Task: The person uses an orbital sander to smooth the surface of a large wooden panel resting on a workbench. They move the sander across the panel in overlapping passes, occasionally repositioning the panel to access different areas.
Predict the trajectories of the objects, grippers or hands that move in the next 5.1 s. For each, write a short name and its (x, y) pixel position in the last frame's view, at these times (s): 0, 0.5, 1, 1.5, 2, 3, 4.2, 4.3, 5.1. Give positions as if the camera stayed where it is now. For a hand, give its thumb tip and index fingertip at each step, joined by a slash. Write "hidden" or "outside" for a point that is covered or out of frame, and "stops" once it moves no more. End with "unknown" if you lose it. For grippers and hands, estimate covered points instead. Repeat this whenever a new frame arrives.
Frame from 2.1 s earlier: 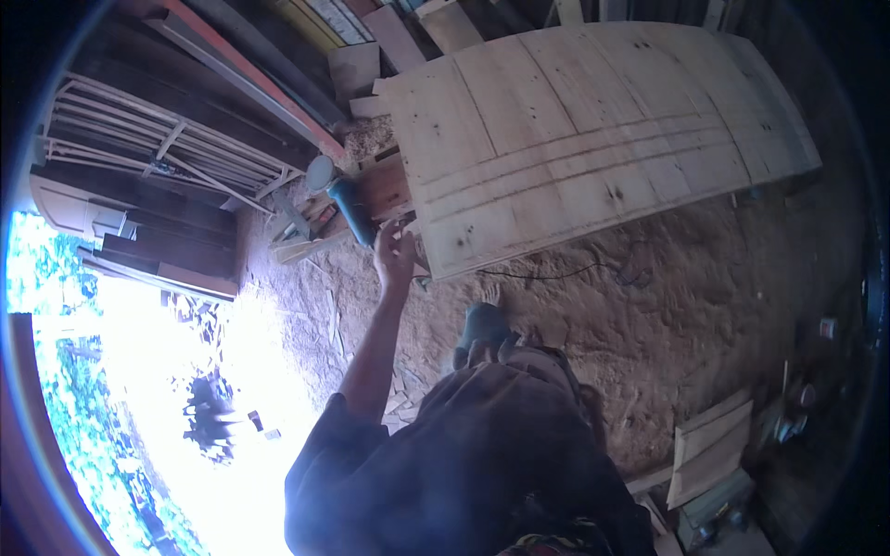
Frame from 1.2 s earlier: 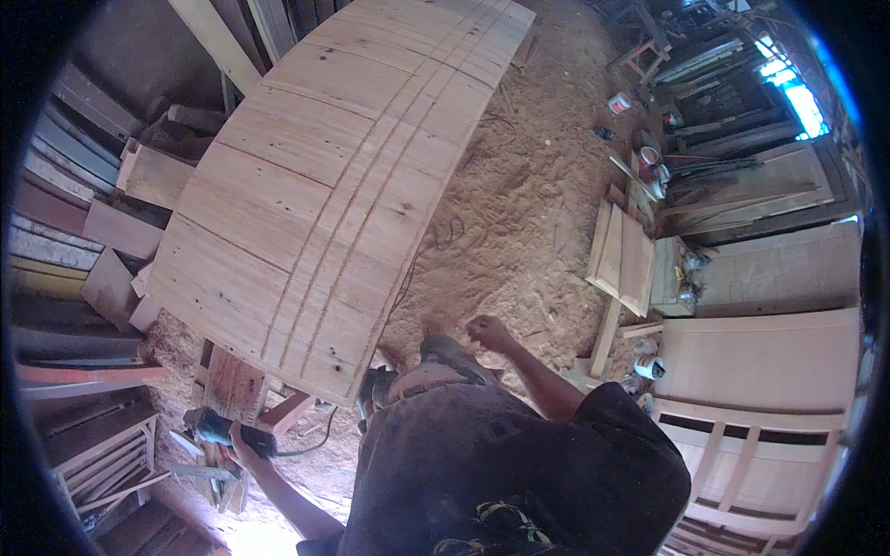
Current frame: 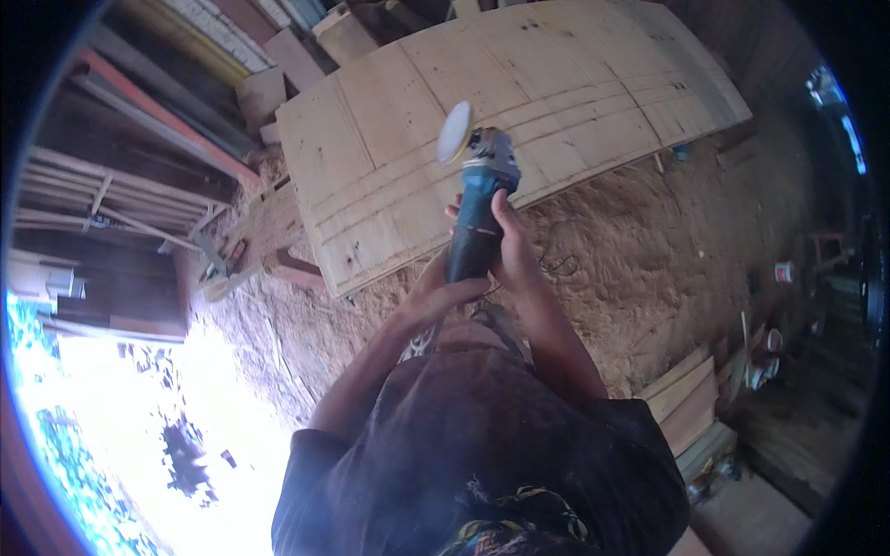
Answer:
blue corded sander with yellow disc: (481, 199) (488, 203) (439, 215) (347, 292) (445, 258) (519, 230) (346, 254) (353, 248) (371, 222)
left hand: (484, 284)/(475, 257) (503, 284)/(485, 254) (482, 303)/(477, 261) (325, 302)/(337, 303) (334, 284)/(351, 284) (338, 281)/(345, 278) (341, 292)/(352, 284) (341, 292)/(352, 284) (357, 281)/(357, 283)
right hand: (505, 192)/(468, 192) (522, 189)/(481, 206) (489, 206)/(457, 208) (380, 310)/(392, 284) (464, 279)/(487, 256) (526, 254)/(548, 228) (380, 270)/(395, 249) (383, 267)/(399, 244) (393, 248)/(406, 220)

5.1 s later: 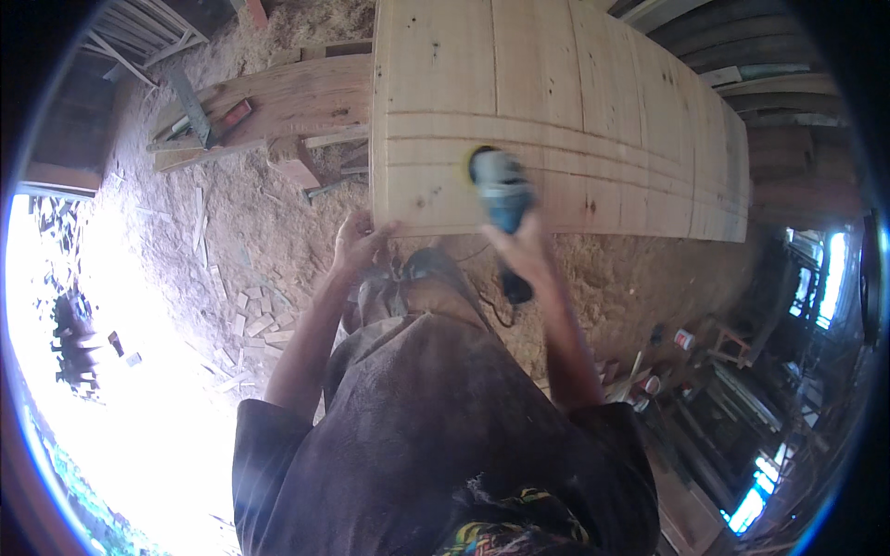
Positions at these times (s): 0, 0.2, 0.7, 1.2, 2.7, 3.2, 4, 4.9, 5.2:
blue corded sander with yellow disc: (508, 207) (421, 188) (568, 207) (433, 160) (481, 141) (601, 175) (431, 158) (644, 195) (628, 183)
left hand: (393, 224)/(381, 218) (395, 224)/(380, 217) (391, 229)/(378, 224) (393, 226)/(378, 222) (396, 219)/(382, 213) (382, 227)/(372, 218) (395, 225)/(378, 215) (367, 230)/(359, 221) (363, 225)/(356, 219)
right hand: (484, 226)/(500, 197) (419, 211)/(438, 182) (556, 221)/(576, 204) (440, 186)/(457, 165) (472, 162)/(495, 137) (585, 183)/(599, 172) (426, 178)/(449, 151) (630, 202)/(638, 200) (613, 191)/(620, 188)

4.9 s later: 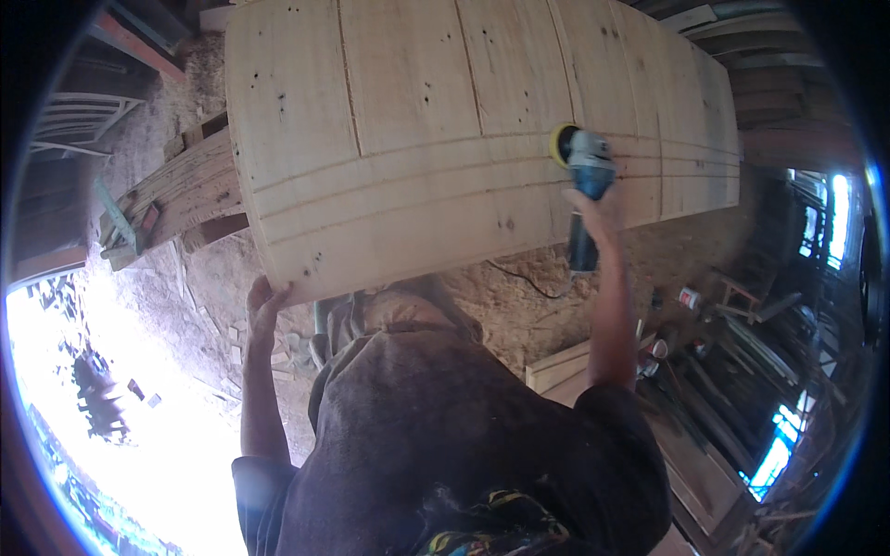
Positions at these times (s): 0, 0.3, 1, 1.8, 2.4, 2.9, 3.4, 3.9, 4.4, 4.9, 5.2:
blue corded sander with yellow disc: (591, 183) (562, 178) (560, 165) (551, 175) (636, 210) (345, 235) (379, 223) (479, 219) (595, 209) (387, 257) (322, 262)
left hand: (287, 287)/(283, 276) (282, 285)/(280, 275) (283, 286)/(280, 276) (346, 190)/(303, 166) (362, 181)/(313, 162) (335, 313)/(331, 301) (282, 290)/(274, 276) (290, 274)/(277, 259) (280, 277)/(274, 264) (277, 270)/(284, 257) (283, 280)/(292, 267)
right hand: (572, 196)/(586, 189) (542, 193)/(554, 184) (549, 182)/(565, 161) (540, 193)/(553, 175) (631, 202)/(622, 204) (338, 268)/(349, 230) (371, 249)/(393, 216) (465, 238)/(490, 207) (577, 224)/(589, 216) (372, 282)/(383, 243) (328, 284)/(342, 253)

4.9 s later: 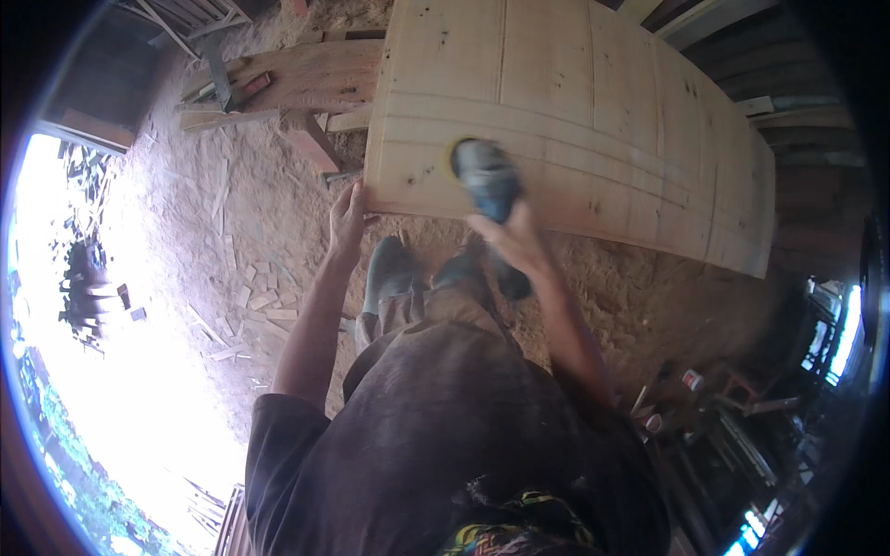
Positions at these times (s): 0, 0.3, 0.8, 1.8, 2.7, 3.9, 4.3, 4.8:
blue corded sander with yellow disc: (494, 196) (424, 183) (556, 213) (546, 251) (539, 254) (650, 283) (423, 234) (554, 253)
left hand: (361, 187)/(368, 183) (362, 199)/(370, 197) (363, 203)/(368, 199) (353, 198)/(360, 196) (324, 265)/(330, 265) (367, 291)/(368, 290) (343, 280)/(347, 276) (330, 297)/(333, 298)
right hand: (473, 212)/(490, 185) (423, 205)/(445, 184) (539, 227)/(565, 207) (522, 265)/(535, 246) (523, 268)/(546, 245) (635, 275)/(635, 275) (422, 260)/(439, 224) (541, 264)/(566, 240)

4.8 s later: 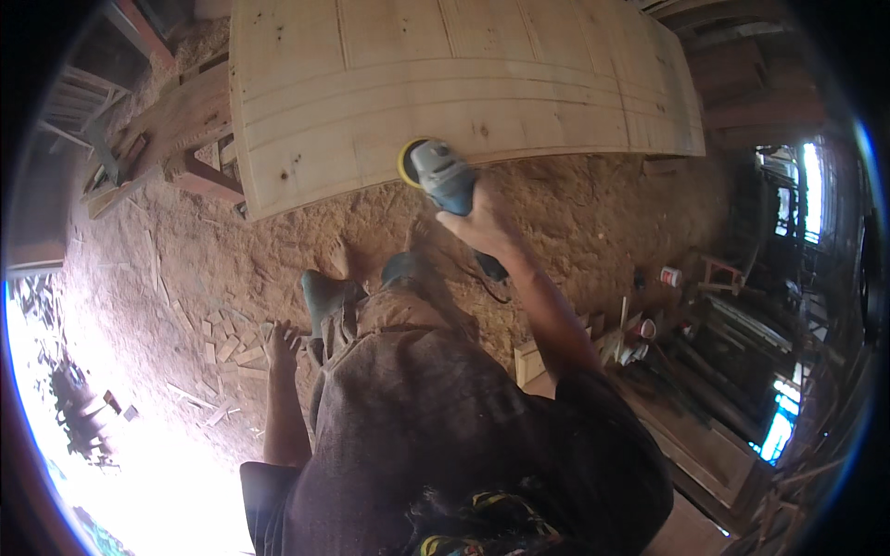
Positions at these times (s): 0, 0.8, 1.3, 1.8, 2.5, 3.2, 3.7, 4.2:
blue corded sander with yellow disc: (453, 192) (563, 172) (297, 198) (461, 176) (600, 171) (404, 151) (567, 152) (567, 138)
left hand: (275, 320)/(280, 320) (254, 245)/(260, 237) (239, 248)/(256, 234) (241, 204)/(248, 201) (244, 203)/(247, 201) (246, 205)/(252, 201) (231, 214)/(235, 213) (245, 200)/(240, 200)
right hand: (443, 208)/(462, 174) (549, 176)/(553, 167) (306, 219)/(320, 190) (455, 196)/(472, 168) (583, 159)/(584, 165) (402, 176)/(420, 146) (554, 162)/(568, 148) (554, 144)/(556, 142)

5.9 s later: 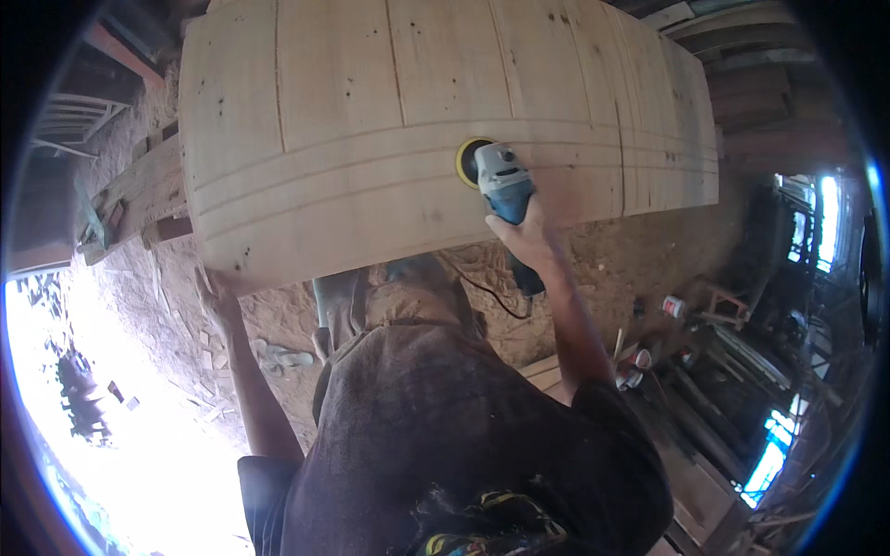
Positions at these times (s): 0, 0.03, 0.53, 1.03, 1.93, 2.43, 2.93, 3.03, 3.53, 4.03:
blue corded sander with yellow disc: (509, 199) (516, 199) (610, 189) (291, 188) (546, 166) (635, 172) (440, 138) (411, 137) (560, 140) (633, 159)
left hand: (215, 270)/(201, 265) (216, 267)/(198, 262) (270, 221)/(227, 222) (277, 226)/(238, 219) (266, 226)/(227, 222) (338, 186)/(288, 180) (352, 182)/(301, 175) (353, 182)/(301, 176) (351, 183)/(299, 176) (335, 186)/(285, 183)
right hand: (488, 217)/(511, 189) (498, 216)/(522, 189) (588, 184)/(595, 186) (307, 209)/(320, 177) (534, 183)/(552, 162) (617, 176)/(625, 169) (446, 166)/(455, 136) (423, 163)/(435, 132) (551, 157)/(567, 134) (621, 167)/(632, 158)

